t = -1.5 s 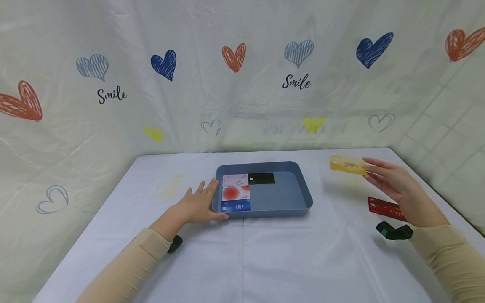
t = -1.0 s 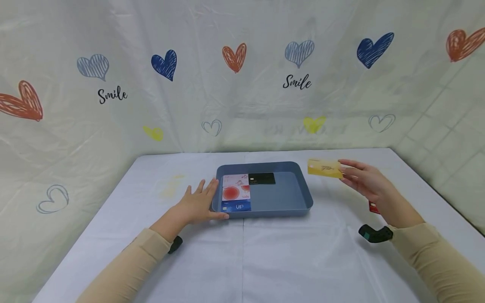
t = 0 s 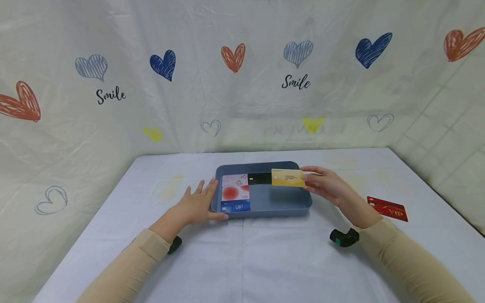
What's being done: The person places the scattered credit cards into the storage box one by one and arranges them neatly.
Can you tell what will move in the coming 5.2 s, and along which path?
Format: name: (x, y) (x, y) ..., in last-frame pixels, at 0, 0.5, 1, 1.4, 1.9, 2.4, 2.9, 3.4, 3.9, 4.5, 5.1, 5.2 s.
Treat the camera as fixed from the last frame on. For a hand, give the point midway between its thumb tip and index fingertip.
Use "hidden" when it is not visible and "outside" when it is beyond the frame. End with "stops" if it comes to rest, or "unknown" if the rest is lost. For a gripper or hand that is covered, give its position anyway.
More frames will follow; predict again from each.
gold credit card: (288, 178) (277, 179) (265, 182) (264, 186) (265, 189) stops
right hand: (307, 173) (295, 174) (285, 178) (281, 180) (281, 183) (280, 185) (280, 191) stops

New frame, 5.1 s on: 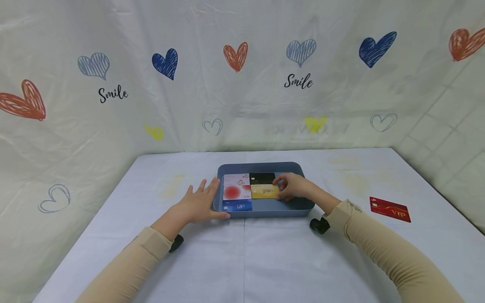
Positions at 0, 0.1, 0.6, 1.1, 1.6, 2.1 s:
right hand: (282, 192) (282, 192) (290, 183) (316, 183) (347, 185) (375, 195)

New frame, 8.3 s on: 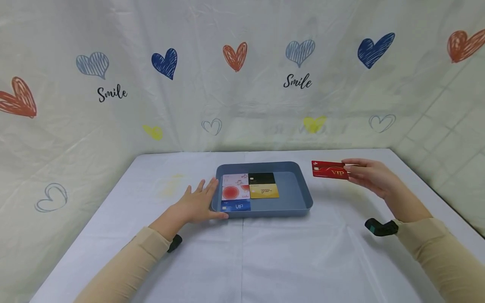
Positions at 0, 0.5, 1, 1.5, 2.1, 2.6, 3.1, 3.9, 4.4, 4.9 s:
red VIP credit card: (330, 170) (310, 173) (295, 176) (282, 176) (269, 188) (267, 193) (267, 200) stops
right hand: (349, 164) (329, 166) (313, 168) (300, 169) (286, 178) (282, 187) (281, 193) (281, 202) stops

